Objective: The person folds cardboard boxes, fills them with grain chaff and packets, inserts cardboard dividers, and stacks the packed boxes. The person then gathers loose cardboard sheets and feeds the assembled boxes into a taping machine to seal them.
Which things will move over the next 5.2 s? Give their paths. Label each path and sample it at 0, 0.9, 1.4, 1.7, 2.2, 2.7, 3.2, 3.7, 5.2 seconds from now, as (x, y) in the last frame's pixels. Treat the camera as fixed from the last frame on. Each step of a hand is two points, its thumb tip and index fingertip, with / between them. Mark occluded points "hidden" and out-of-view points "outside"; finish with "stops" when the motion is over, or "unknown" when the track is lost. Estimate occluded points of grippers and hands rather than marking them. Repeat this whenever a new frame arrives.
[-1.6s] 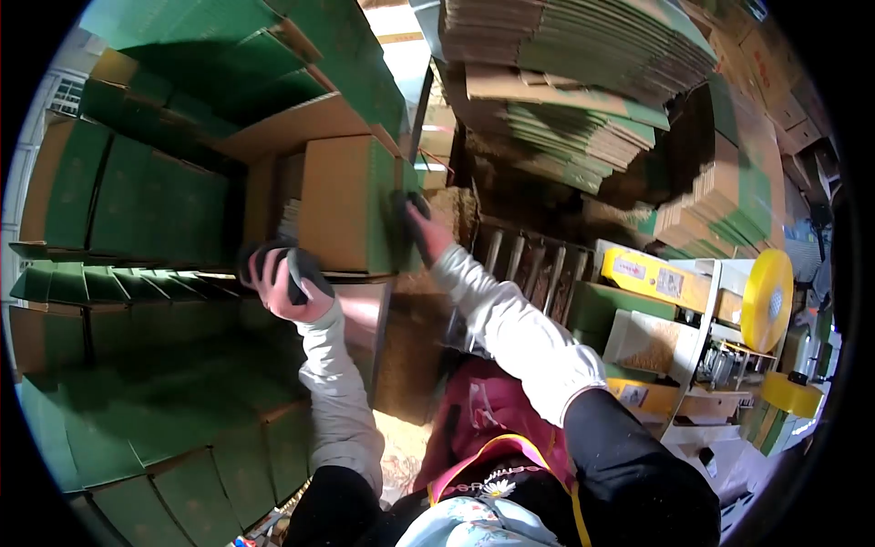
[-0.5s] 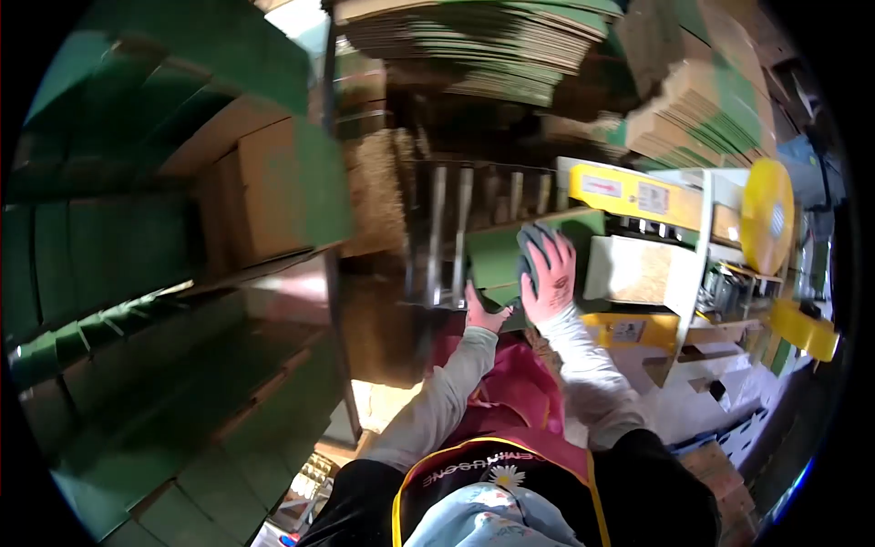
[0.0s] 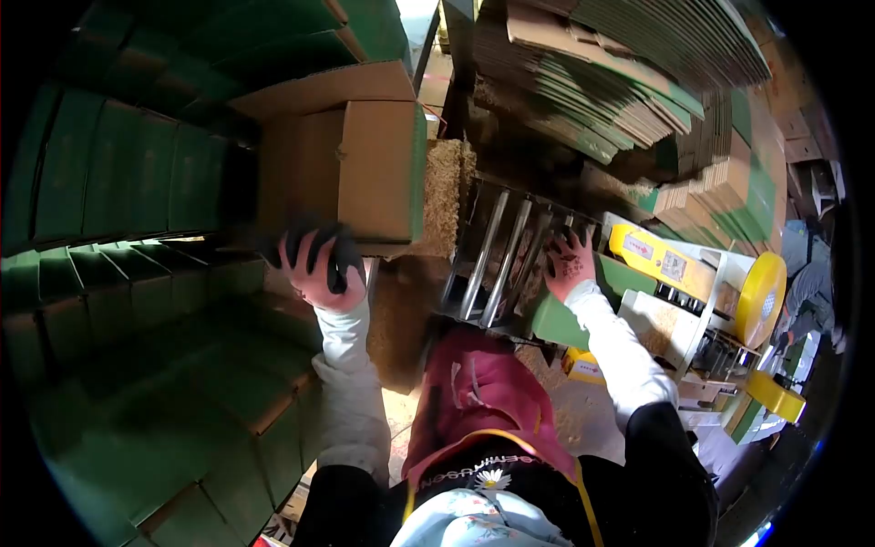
green cardboard box: (591, 301) (684, 309) hidden hidden hidden hidden hidden hidden hidden
green cardboard box: (339, 171) (554, 282) (610, 296) (629, 288) (629, 288) hidden hidden hidden hidden
green cardboard box: hidden (357, 178) (357, 178) (341, 179) (571, 290) (592, 288) hidden hidden hidden
stack of green cardboard boxes: (232, 41) (232, 41) (232, 41) (232, 41) (232, 41) (232, 41) outside outside (329, 215)
left hand: (345, 254)/(330, 235) (496, 305)/(512, 267) (556, 315)/(535, 278) (442, 345)/(424, 310) (509, 336)/(521, 303) (558, 315)/(532, 275) (165, 30)/(148, 36) (264, 142)/(218, 141) (463, 291)/(444, 260)
right hand: (545, 269)/(552, 248) (606, 289)/(636, 274) (557, 298)/(576, 260) (397, 243)/(384, 219) (580, 357)/(593, 326) (577, 305)/(587, 280) outside (423, 44)/(408, 43) (610, 302)/(623, 266)

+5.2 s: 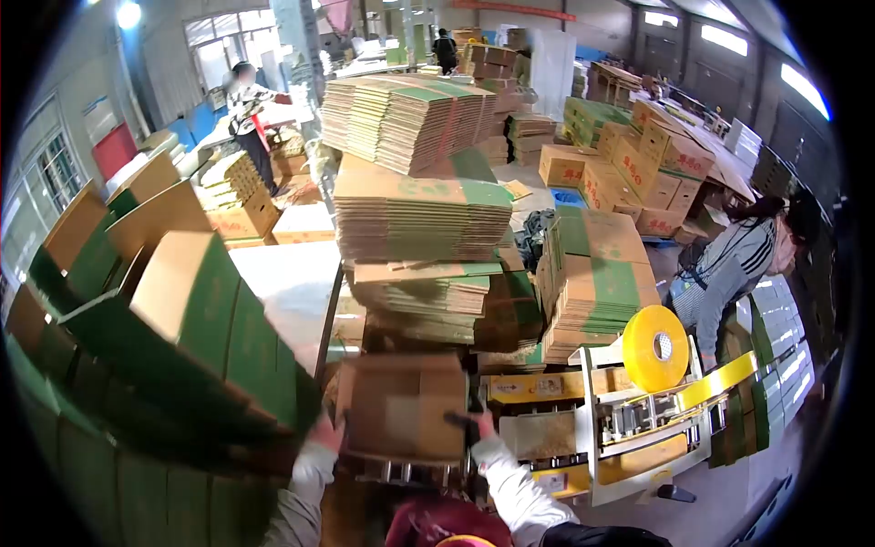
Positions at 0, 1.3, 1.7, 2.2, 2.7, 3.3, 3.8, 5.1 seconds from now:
green cardboard box: (171, 287) (178, 284) (395, 333) (423, 432) (490, 419) hidden hidden hidden
green cardboard box: hidden hidden (200, 324) (200, 324) (200, 324) (359, 351) (423, 426) hidden
green cardboard box: hidden hidden hidden hidden hidden (218, 356) (218, 356) (421, 421)
left hand: (350, 426)/(337, 411) (85, 306)/(80, 291) (347, 445)/(331, 390) (399, 453)/(393, 419) (391, 425)/(364, 403) (347, 455)/(328, 422) (407, 448)/(388, 414) (390, 455)/(396, 435)
right hand: (455, 415)/(463, 392) (240, 304)/(242, 294) (471, 364)/(480, 325) (447, 396)/(466, 374) (419, 389)/(421, 374) (439, 375)/(448, 329) (440, 388)/(455, 368) (467, 418)/(475, 409)

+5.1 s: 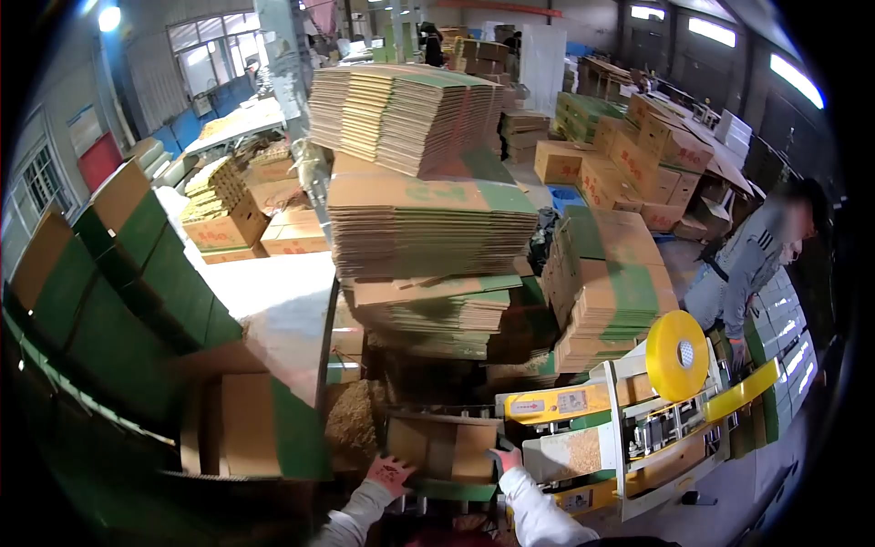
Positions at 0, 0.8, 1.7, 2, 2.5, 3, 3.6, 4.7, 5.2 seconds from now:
green cardboard box: (440, 455) (524, 452) hidden hidden hidden hidden hidden hidden hidden
green cardboard box: (243, 424) (248, 419) (444, 451) (469, 464) (503, 463) (537, 443) hidden hidden hidden
green cardboard box: hidden hidden (262, 435) (262, 435) (260, 428) (361, 430) (440, 461) (562, 420) hidden
green cardboard box: hidden hidden hidden hidden hidden (268, 440) (268, 440) (460, 462) (503, 464)
left hand: (407, 490)/(411, 468) (241, 466)/(231, 453) (422, 469)/(392, 442) (446, 499)/(417, 479) (276, 469)/(261, 460) (415, 524)/(406, 501) (422, 478)/(387, 449) (424, 484)/(426, 453) (476, 478)/(451, 455)
right hand: (487, 444)/(495, 433) (316, 413)/(320, 401) (454, 433)/(462, 408) (444, 474)/(445, 447) (448, 465)/(452, 440) (423, 439)/(435, 400) (448, 456)/(448, 433) (486, 469)/(491, 439) (429, 448)/(422, 423)

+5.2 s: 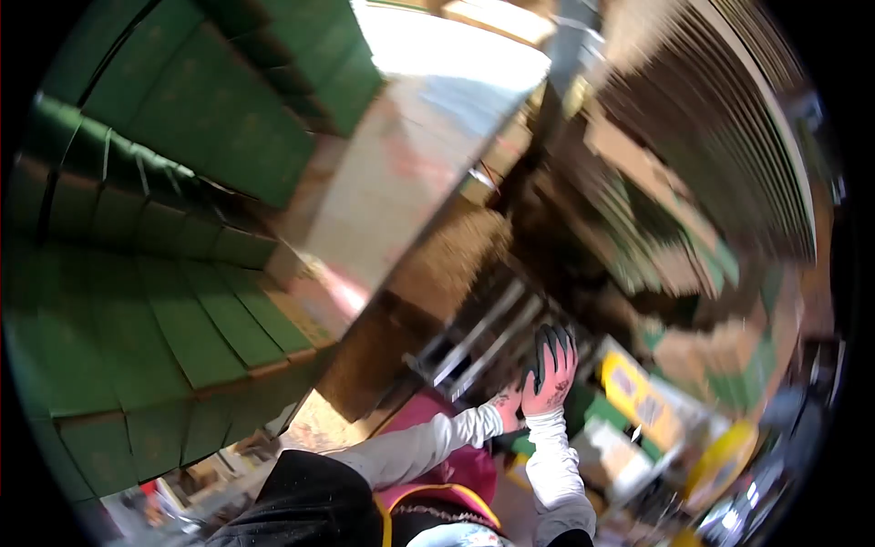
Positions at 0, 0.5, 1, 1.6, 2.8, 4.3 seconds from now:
stack of green cardboard boxes: (294, 55) (303, 55) outside (371, 245) stops
green cardboard box: hidden hidden hidden hidden (315, 235) (521, 393)
left hand: (529, 409)/(529, 370) (342, 102)/(296, 103) (375, 223)/(322, 211) unknown
right hand: (529, 372)/(545, 341) (365, 26)/(365, 23) (462, 137)/(457, 125) (375, 320)/(443, 142) (595, 405)/(636, 392) (584, 404)/(623, 393)

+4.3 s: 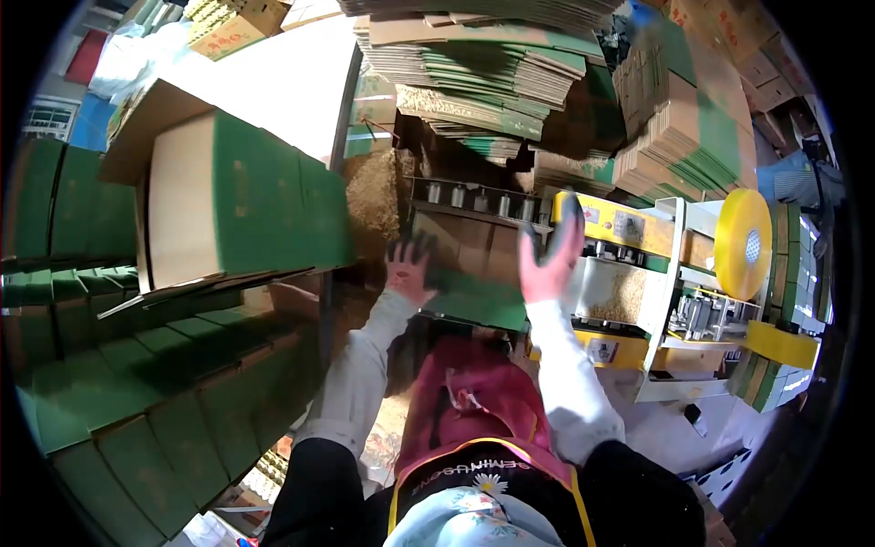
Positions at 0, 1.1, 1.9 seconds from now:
green cardboard box: (189, 198) (464, 211) (555, 273)
left hand: (435, 291)/(427, 257) (395, 327)/(393, 280) (464, 293)/(441, 256)
right hand: (521, 239)/(552, 208) (546, 237)/(563, 189) (478, 240)/(484, 209)

